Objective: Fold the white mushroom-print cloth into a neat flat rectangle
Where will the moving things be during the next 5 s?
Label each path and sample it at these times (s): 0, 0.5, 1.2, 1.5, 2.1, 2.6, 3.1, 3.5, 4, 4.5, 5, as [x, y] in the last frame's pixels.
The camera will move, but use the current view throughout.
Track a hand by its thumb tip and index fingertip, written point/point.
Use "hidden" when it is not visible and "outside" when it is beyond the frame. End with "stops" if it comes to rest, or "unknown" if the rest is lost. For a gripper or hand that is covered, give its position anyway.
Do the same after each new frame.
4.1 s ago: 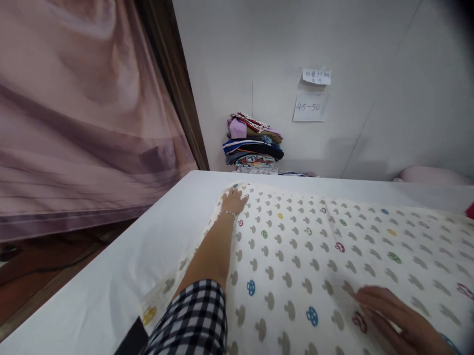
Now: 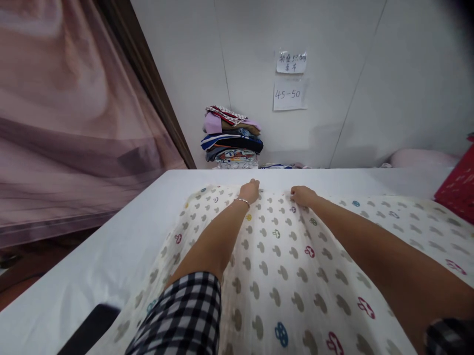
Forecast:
left hand: [254, 190]/[258, 187] [254, 189]/[257, 186] [228, 192]/[231, 192] [225, 185]/[228, 181] [237, 194]/[234, 187] [237, 195]/[233, 188] [261, 227]/[260, 212] [261, 226]/[259, 212] [257, 224]/[257, 210] stops
right hand: [293, 197]/[292, 195] [293, 194]/[290, 192] [278, 201]/[275, 197] [278, 201]/[276, 197] [278, 201]/[275, 197] [275, 211]/[277, 201] [278, 207]/[278, 199] [306, 205]/[309, 198] [316, 201]/[321, 193] [334, 199]/[340, 192] [370, 195]/[363, 190]

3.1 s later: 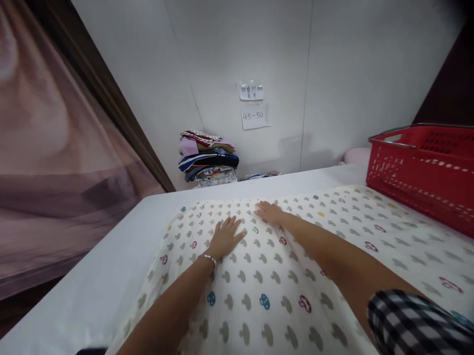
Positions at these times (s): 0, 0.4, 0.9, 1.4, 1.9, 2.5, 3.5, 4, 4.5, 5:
right hand: [256, 212]/[256, 205] [279, 206]/[282, 200] [286, 201]/[290, 194] [301, 197]/[305, 191] [325, 189]/[320, 186] [326, 189]/[322, 188] [300, 190]/[299, 192] [297, 190]/[294, 191] [287, 190]/[284, 191] [280, 193]/[278, 193]

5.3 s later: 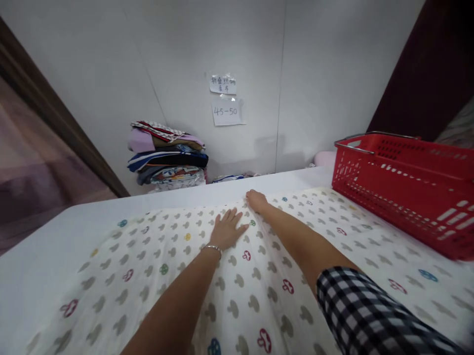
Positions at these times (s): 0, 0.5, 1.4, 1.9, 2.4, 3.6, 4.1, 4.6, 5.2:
white mushroom-print cloth: [253, 258] [254, 260] [255, 258] [254, 256] [253, 256] [253, 260] [256, 259] [258, 269] [255, 283]
left hand: [248, 225]/[242, 214] [246, 225]/[242, 213] [245, 225]/[241, 213] [243, 225]/[240, 213] [243, 224]/[240, 212] [243, 225]/[240, 213] [241, 215]/[241, 208] outside outside
right hand: [248, 199]/[246, 198] [311, 193]/[307, 194] [314, 191]/[314, 191] [318, 196]/[318, 192] [323, 196]/[322, 192] [311, 192]/[313, 189] [353, 233]/[351, 219] [468, 284]/[457, 267] outside

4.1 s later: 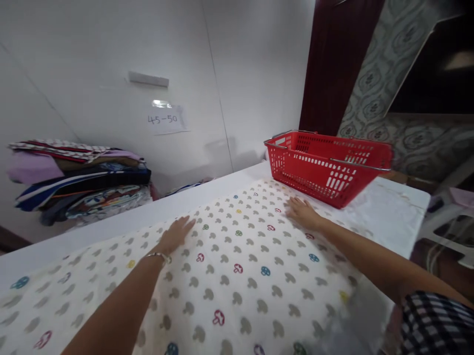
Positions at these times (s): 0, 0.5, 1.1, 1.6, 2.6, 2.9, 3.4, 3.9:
white mushroom-print cloth: [213, 261] [208, 269] [203, 281] [203, 284] [197, 292] [197, 286] [196, 281] [197, 278]
left hand: [192, 225]/[192, 218] outside/[237, 341] outside outside outside/[302, 353] outside outside outside
right hand: [285, 211]/[285, 201] [342, 223]/[339, 214] [362, 222]/[365, 228] [368, 222]/[368, 220] [315, 302]/[301, 267] [319, 260]/[311, 239] [315, 228]/[313, 218] [301, 214]/[302, 207]

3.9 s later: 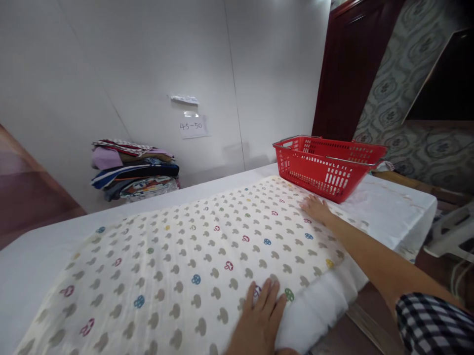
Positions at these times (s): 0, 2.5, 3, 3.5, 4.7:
white mushroom-print cloth: [213, 241] [221, 249] [220, 246] [214, 247] [195, 259]
left hand: [286, 344]/[287, 295] outside outside outside outside

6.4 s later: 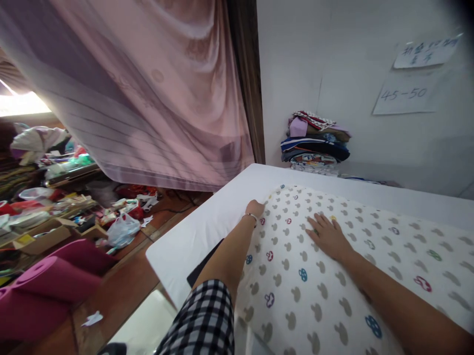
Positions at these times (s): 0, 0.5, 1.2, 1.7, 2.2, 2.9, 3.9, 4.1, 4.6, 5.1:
left hand: [261, 206]/[257, 206] [263, 202]/[261, 202] [275, 192]/[270, 193] [274, 192]/[277, 190] [283, 185]/[280, 187] [281, 182]/[280, 183] [279, 184]/[279, 180] [299, 191]/[300, 186] [296, 193]/[295, 187] [288, 196]/[285, 191]

